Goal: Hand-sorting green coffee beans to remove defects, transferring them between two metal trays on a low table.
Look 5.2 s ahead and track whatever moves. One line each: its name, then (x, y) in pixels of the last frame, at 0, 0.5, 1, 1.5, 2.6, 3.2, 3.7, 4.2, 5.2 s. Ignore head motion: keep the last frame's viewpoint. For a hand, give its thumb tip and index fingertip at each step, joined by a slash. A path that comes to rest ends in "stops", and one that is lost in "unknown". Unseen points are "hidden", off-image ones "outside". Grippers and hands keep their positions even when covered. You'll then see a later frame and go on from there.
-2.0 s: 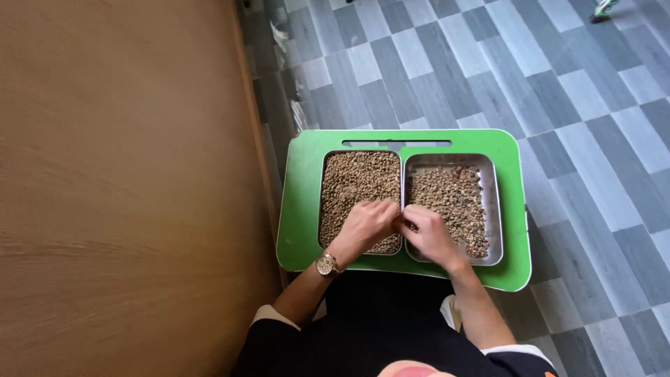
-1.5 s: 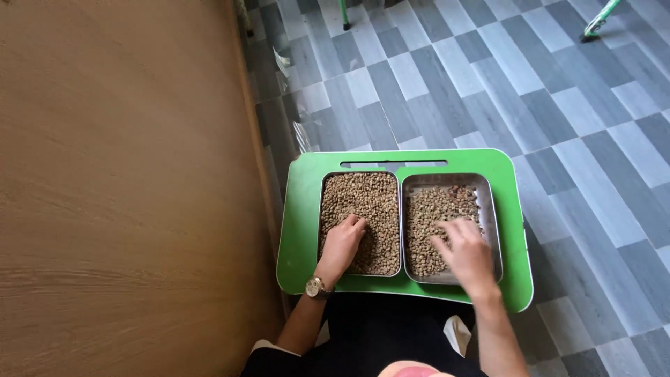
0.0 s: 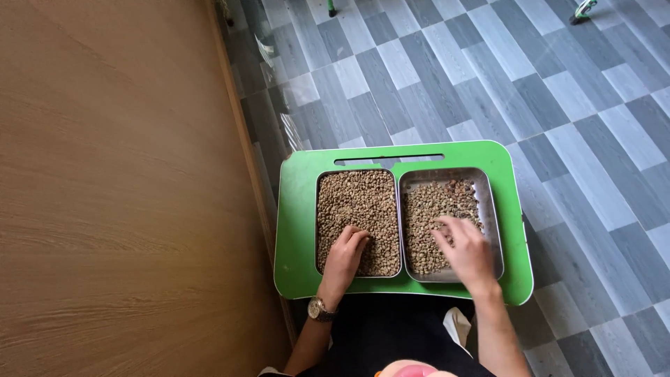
green coffee bean: hidden (381, 243) (396, 237) hidden hidden hidden hidden hidden hidden
left hand: (368, 238)/(370, 237) (386, 249)/(381, 247) (377, 245)/(379, 242) (388, 246)/(385, 230) (377, 238)/(374, 232) (376, 235)/(377, 232) (379, 234)/(376, 234) (383, 240)/(375, 237) (398, 252)/(381, 246)
right hand: (433, 231)/(437, 220) (386, 250)/(383, 242) (399, 240)/(396, 240) (409, 239)/(411, 233) (444, 236)/(445, 231) (386, 239)/(383, 233) (383, 233)/(385, 232) (423, 240)/(427, 237) (417, 244)/(418, 239)

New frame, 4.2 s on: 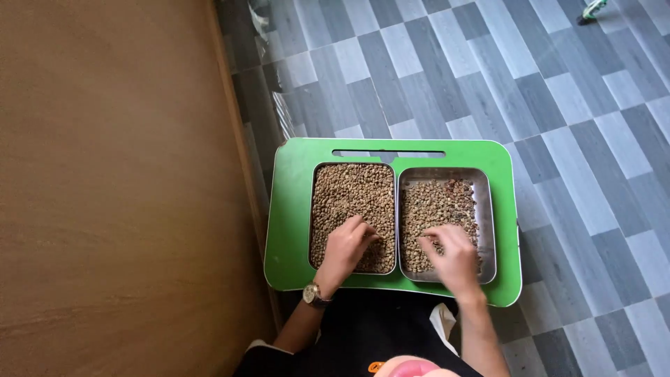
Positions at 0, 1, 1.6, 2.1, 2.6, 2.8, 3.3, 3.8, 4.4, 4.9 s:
left hand: (379, 237)/(371, 234) (393, 250)/(376, 243) (367, 232)/(356, 223) (361, 227)/(356, 226) (365, 228)/(367, 221) (368, 229)/(369, 223) (378, 233)/(375, 234) (373, 230)/(369, 231) (357, 230)/(347, 225) (365, 231)/(361, 233)
right hand: (419, 238)/(423, 235) (413, 243)/(414, 237) (414, 237)/(415, 237) (373, 237)/(375, 222) (373, 233)/(370, 225) (376, 233)/(373, 227) (434, 236)/(439, 234) (372, 228)/(375, 228) (445, 241)/(447, 236) (378, 235)/(379, 226)

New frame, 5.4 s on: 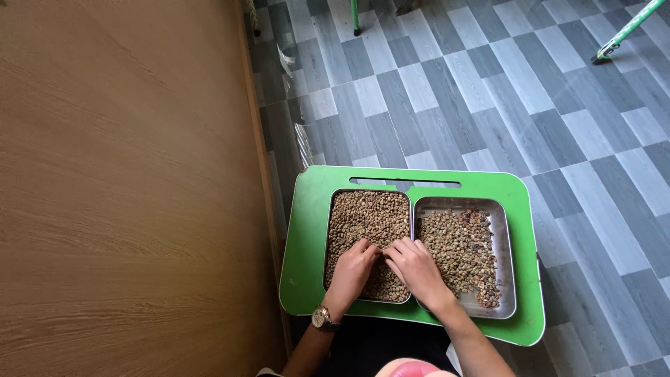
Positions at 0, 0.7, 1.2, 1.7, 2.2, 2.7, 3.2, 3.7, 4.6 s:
green coffee bean: (382, 251) (406, 256) hidden hidden hidden hidden hidden hidden hidden
green coffee bean: hidden hidden hidden (394, 254) (439, 260) hidden hidden hidden hidden
left hand: (376, 254)/(376, 258) (377, 253)/(379, 257) (390, 261)/(391, 254) (391, 261)/(391, 254) (392, 261)/(390, 258) (398, 266)/(397, 263) (385, 255)/(378, 249) (381, 252)/(379, 254) (386, 251)/(382, 253)
right hand: (387, 259)/(388, 256) (405, 259)/(405, 258) (407, 260)/(409, 255) (397, 260)/(397, 256) (440, 261)/(441, 262) (395, 266)/(397, 266) (437, 259)/(438, 263) (395, 262)/(398, 250) (404, 255)/(408, 257)

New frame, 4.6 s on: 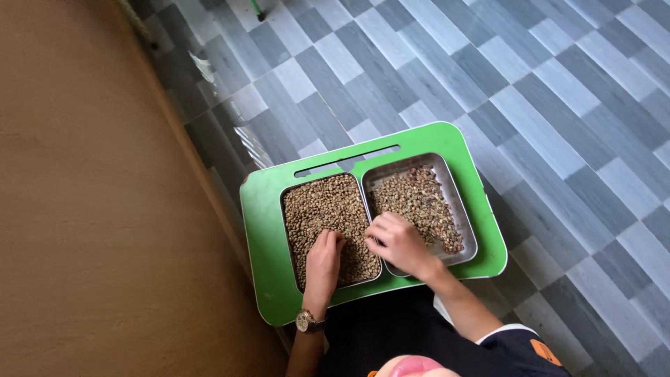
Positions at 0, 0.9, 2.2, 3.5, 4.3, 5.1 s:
left hand: (345, 241)/(342, 244) (361, 250)/(360, 243) (368, 258)/(359, 239) (334, 254)/(331, 254) (339, 258)/(336, 248) (340, 256)/(337, 246)
right hand: (366, 238)/(369, 238) (361, 244)/(364, 243) (367, 253)/(369, 250) (344, 245)/(347, 243) (341, 251)/(339, 246) (343, 247)/(337, 243)

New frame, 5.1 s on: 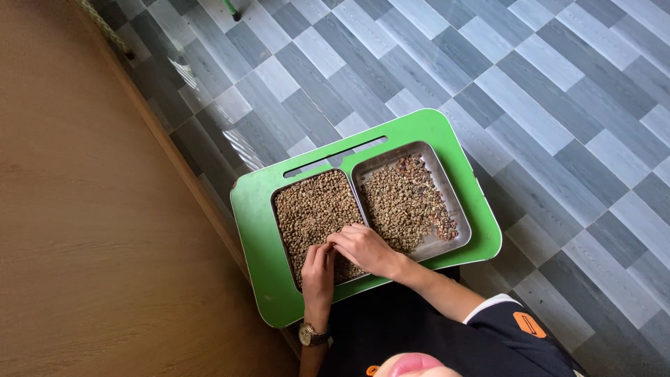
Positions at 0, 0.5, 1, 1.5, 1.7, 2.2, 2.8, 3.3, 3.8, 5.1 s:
green coffee bean: hidden hidden hidden hidden hidden hidden hidden (351, 240) (368, 234) hidden
left hand: (335, 252)/(331, 242) (335, 254)/(330, 241) (334, 253)/(330, 243) (336, 249)/(332, 240) (327, 243)/(330, 241) (349, 257)/(345, 241) (348, 247)/(345, 239) (354, 244)/(353, 246) (350, 247)/(346, 250) (322, 243)/(318, 242)
right hand: (338, 243)/(330, 239) (338, 243)/(330, 238) (340, 241)/(331, 234) (392, 218)/(390, 212) (471, 245)/(440, 248) (345, 248)/(340, 242) (355, 234)/(347, 228) (353, 241)/(358, 241) (369, 236)/(370, 234) (364, 233)/(363, 222)

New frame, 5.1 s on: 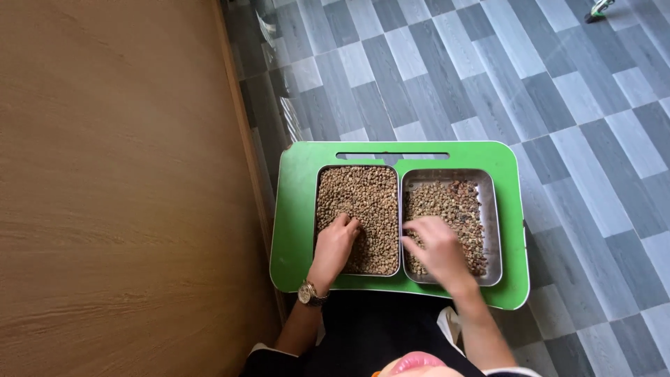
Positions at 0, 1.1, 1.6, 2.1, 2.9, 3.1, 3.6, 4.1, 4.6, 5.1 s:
left hand: (359, 233)/(355, 231) (363, 238)/(358, 238) (361, 233)/(360, 237) (375, 237)/(375, 238) (375, 237)/(374, 240) (372, 232)/(372, 236) (384, 237)/(384, 237) (382, 239)/(380, 239) (386, 237)/(383, 241) (403, 239)/(400, 248)
right hand: (402, 237)/(404, 227) (374, 231)/(372, 229) (382, 233)/(378, 225) (412, 235)/(414, 231) (391, 236)/(393, 236) (424, 237)/(427, 238) (381, 243)/(385, 238) (384, 239)/(385, 239) (431, 241)/(439, 234) (398, 246)/(403, 244)

